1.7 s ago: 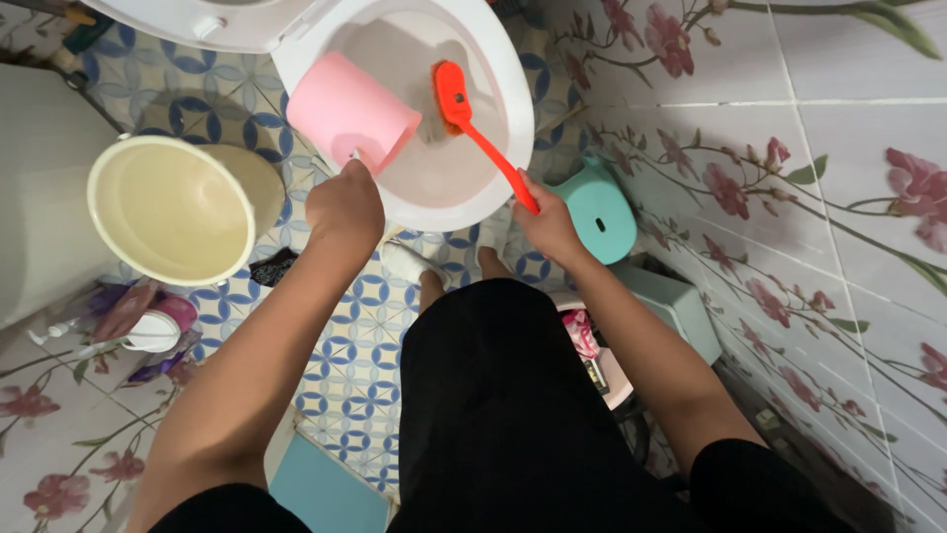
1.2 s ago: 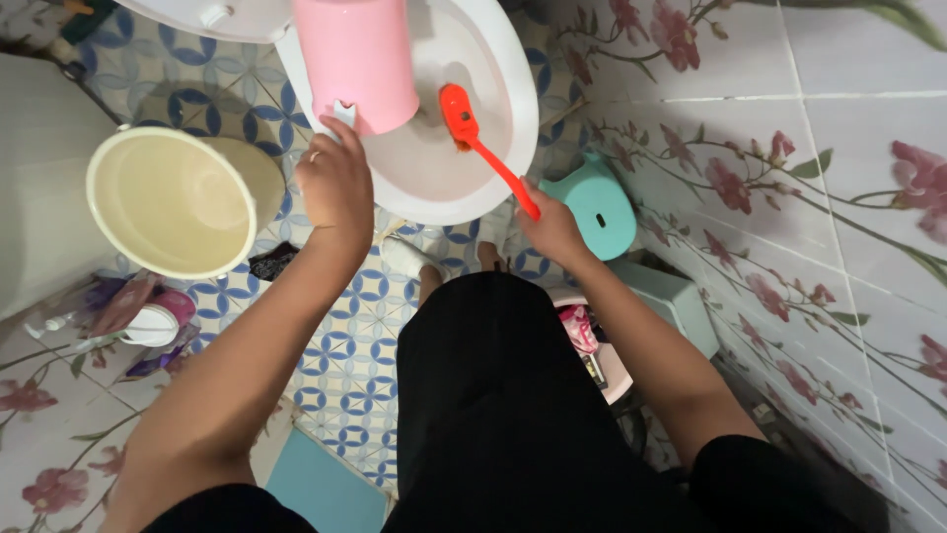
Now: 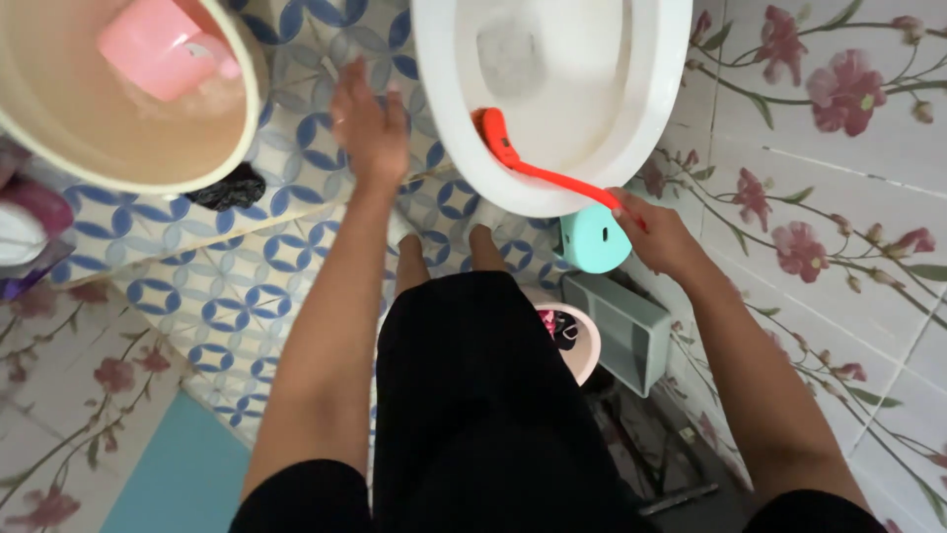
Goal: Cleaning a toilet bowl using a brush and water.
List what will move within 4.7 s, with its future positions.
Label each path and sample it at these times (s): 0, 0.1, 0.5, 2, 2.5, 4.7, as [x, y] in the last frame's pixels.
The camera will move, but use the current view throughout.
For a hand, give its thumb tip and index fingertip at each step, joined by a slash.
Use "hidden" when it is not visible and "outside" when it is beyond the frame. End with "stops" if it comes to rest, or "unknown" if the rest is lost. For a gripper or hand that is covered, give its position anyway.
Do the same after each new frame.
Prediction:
red-orange toilet brush: [547, 175] [539, 173] [530, 150] [523, 67] [538, 49] [584, 60]
left hand: [389, 89]/[354, 60] [407, 77]/[371, 48] [459, 41]/[398, 13] [443, 26]/outside [451, 24]/outside unknown
right hand: [615, 214]/[612, 193] [611, 212]/[607, 193] [579, 207]/[572, 173] [506, 112]/[501, 127] [532, 100]/[530, 123] [588, 113]/[593, 130]

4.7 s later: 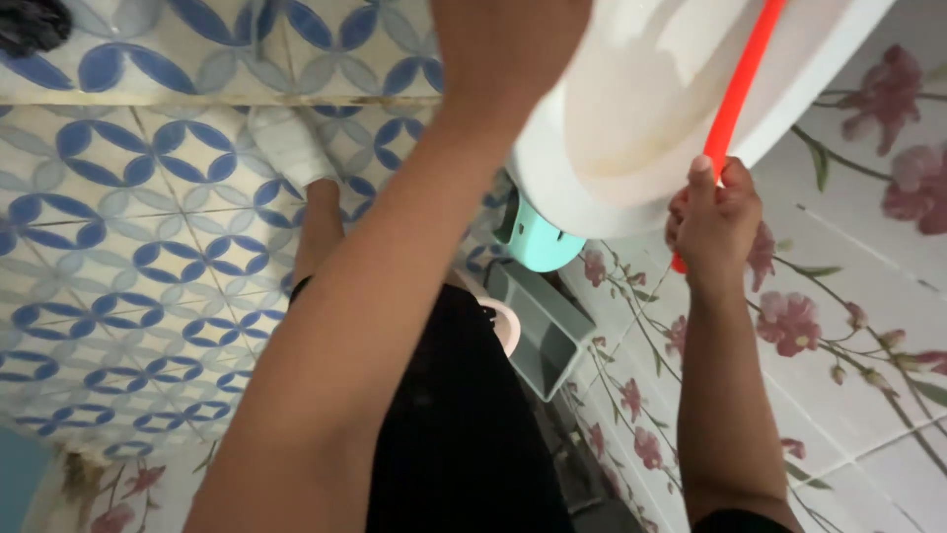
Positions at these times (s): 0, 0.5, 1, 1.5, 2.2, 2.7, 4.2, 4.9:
red-orange toilet brush: [741, 86] [705, 149] [710, 108] [663, 134] [661, 169] [657, 201] [654, 238] [622, 181]
right hand: [706, 157]/[698, 181] [678, 158]/[700, 125] [704, 142]/[662, 128] [627, 203]/[651, 160] [654, 211]/[656, 164] [652, 245]/[650, 196] [655, 270]/[645, 218] [642, 211]/[616, 169]

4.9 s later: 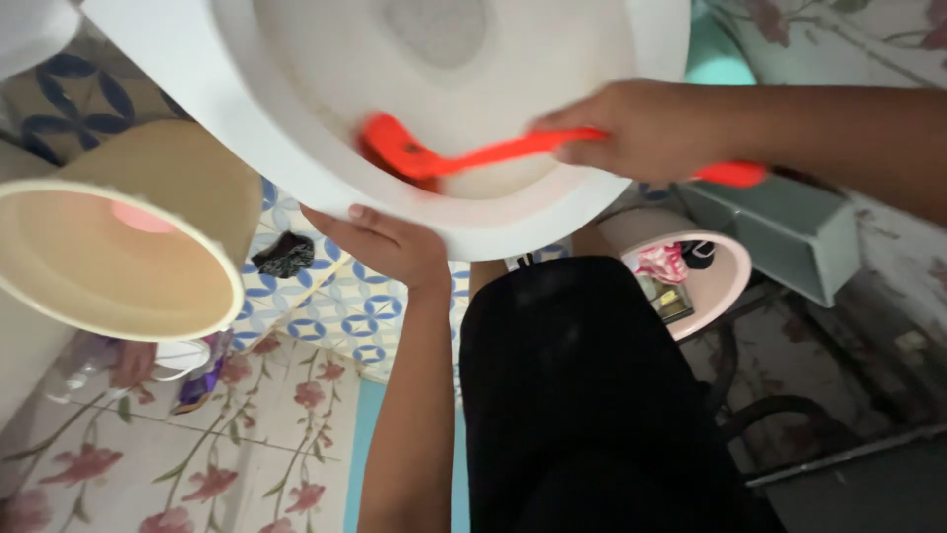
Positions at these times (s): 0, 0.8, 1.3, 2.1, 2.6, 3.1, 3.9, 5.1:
red-orange toilet brush: [521, 145] [629, 77] [616, 84] outside [556, 127] [622, 4] [474, 18] [532, 43]
left hand: [350, 207]/[298, 196] [369, 197]/[316, 187] [372, 189]/[324, 180] [351, 174]/[307, 159] [365, 168]/[316, 153] [361, 167]/[308, 157] [376, 161]/[314, 147] [387, 154]/[312, 143]
right hand: [550, 161]/[522, 130] [698, 106]/[674, 73] [684, 135]/[640, 92] [645, 85]/[658, 12] [588, 153]/[587, 104] [659, 15]/outside [496, 53]/[499, 82] [545, 104]/[549, 108]

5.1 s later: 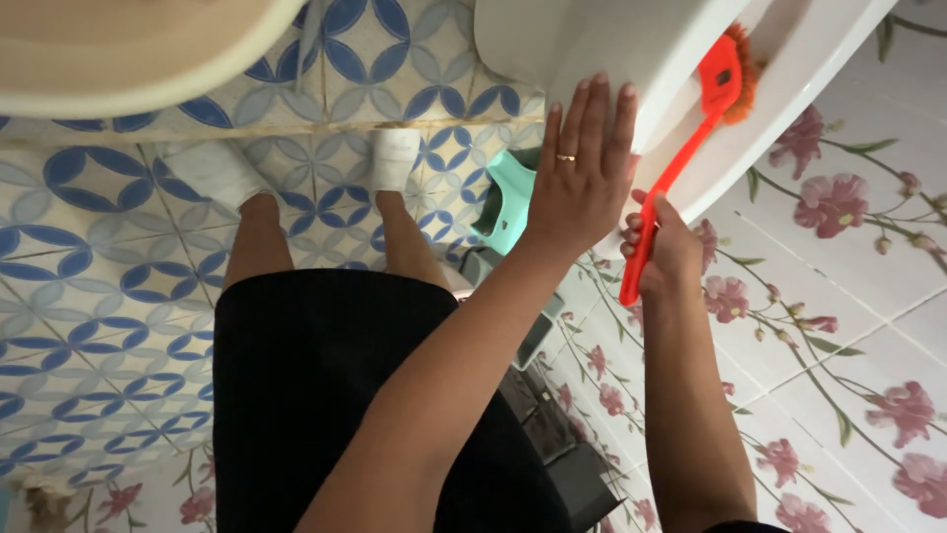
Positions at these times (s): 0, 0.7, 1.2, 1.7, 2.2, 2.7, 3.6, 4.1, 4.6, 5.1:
red-orange toilet brush: [682, 157] [678, 127] [696, 131] [706, 125] [683, 138] hidden hidden hidden hidden [669, 168]
left hand: [635, 153]/[623, 90] [669, 238]/[629, 219] [662, 193]/[635, 196] [657, 183]/[640, 180] [660, 191]/[648, 186] [692, 167]/[688, 154] [731, 127]/[730, 108] [734, 77]/[726, 85] [726, 122]/[726, 110] [841, 137]/[825, 181]
right hand: [658, 195]/[639, 195] [667, 142]/[647, 145] [669, 130]/[646, 131] [697, 101]/[669, 113] [650, 133]/[663, 131] [643, 139]/[647, 129] [663, 105]/[667, 74] [662, 120]/[659, 89] [659, 122]/[652, 94] [673, 130]/[675, 114]

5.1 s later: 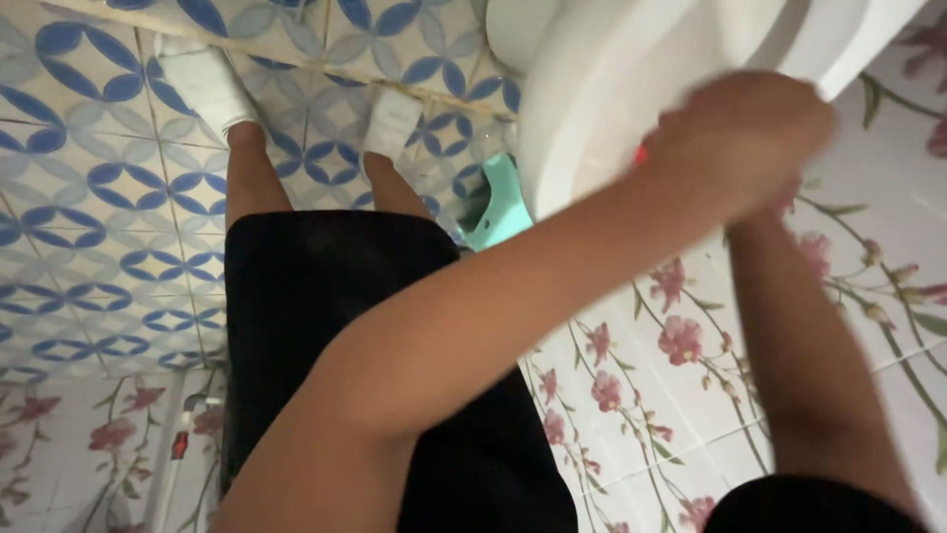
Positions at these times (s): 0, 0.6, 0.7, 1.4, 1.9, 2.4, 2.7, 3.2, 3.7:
red-orange toilet brush: [641, 154] [657, 215] [672, 236] [649, 230] [664, 207] [707, 152] [678, 168] [607, 194] [628, 197]
left hand: [801, 129]/[782, 178] [657, 274]/[624, 277] [633, 298]/[616, 288] [565, 169]/[577, 47] [545, 203]/[572, 41] [529, 211]/[566, 54] [532, 204]/[567, 44] [536, 205]/[562, 45] [529, 195]/[558, 32]
right hand: [655, 126]/[660, 111] [614, 199]/[654, 180] [643, 246]/[702, 226] [653, 280]/[655, 246] [687, 261]/[679, 219] [714, 200]/[705, 202] [700, 208]/[695, 173] [625, 249]/[622, 214] [630, 248]/[638, 214]

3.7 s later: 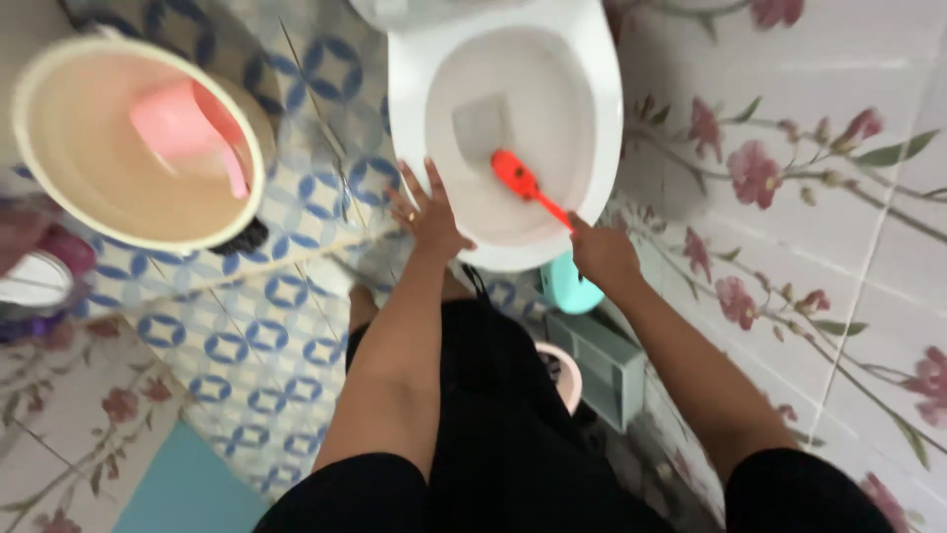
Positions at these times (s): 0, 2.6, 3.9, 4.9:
red-orange toilet brush: [550, 207] [550, 181] [596, 236] [595, 213]
left hand: [479, 243]/[424, 159] outside [445, 264]/[448, 250] [435, 288]/[439, 275]
right hand: [574, 238]/[570, 213] [558, 226]/[566, 199] [602, 263]/[594, 237] [599, 248]/[610, 213]

